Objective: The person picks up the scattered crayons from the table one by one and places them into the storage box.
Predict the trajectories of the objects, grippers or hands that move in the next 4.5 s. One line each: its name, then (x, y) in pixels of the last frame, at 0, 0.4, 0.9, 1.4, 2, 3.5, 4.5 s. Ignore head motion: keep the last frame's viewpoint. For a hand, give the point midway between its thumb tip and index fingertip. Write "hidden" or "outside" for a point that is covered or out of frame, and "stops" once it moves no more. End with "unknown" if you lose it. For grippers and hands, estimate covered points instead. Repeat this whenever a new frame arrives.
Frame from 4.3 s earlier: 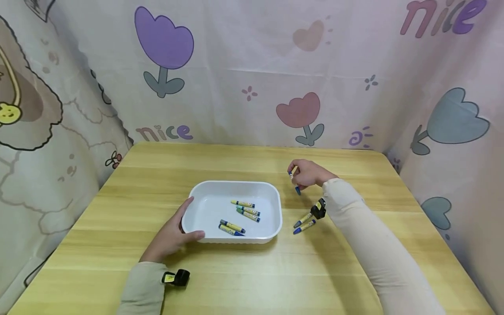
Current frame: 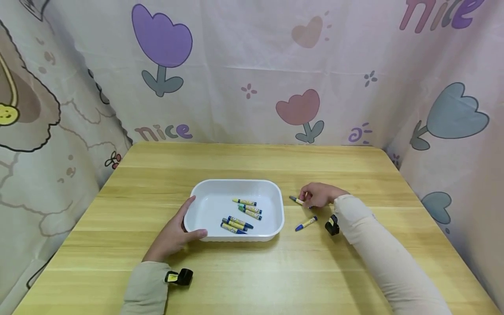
gray-blue crayon with yellow wrapper: (299, 202) (301, 192) (293, 183) (278, 180) (256, 184) (234, 215) (234, 215)
right hand: (299, 206) (295, 192) (287, 183) (273, 180) (249, 185) (268, 186) (304, 221)

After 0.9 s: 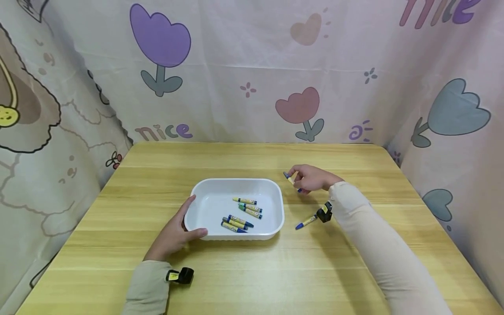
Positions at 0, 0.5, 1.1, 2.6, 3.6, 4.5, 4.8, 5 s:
gray-blue crayon with yellow wrapper: (292, 182) (278, 179) (256, 183) (234, 214) stops
bright blue crayon with yellow wrapper: (306, 222) (306, 222) (306, 222) (306, 222) (306, 223) (300, 196) (296, 189) (290, 186)
right hand: (287, 181) (272, 179) (248, 184) (268, 185) (304, 220) (296, 198) (290, 189) (282, 186)

